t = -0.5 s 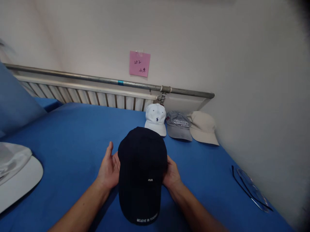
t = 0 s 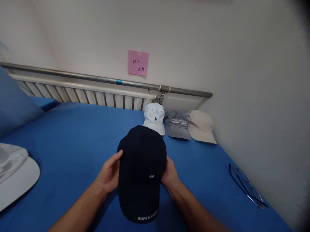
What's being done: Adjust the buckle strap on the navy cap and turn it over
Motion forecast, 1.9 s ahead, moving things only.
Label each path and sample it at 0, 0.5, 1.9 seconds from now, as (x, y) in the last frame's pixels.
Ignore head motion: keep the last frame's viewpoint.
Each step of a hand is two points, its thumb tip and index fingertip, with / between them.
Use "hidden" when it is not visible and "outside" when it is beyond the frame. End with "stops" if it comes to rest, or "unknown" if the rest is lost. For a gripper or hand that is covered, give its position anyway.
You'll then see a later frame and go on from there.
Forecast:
left hand: (125, 152)/(131, 150) (122, 151)/(126, 148) (117, 145)/(127, 142)

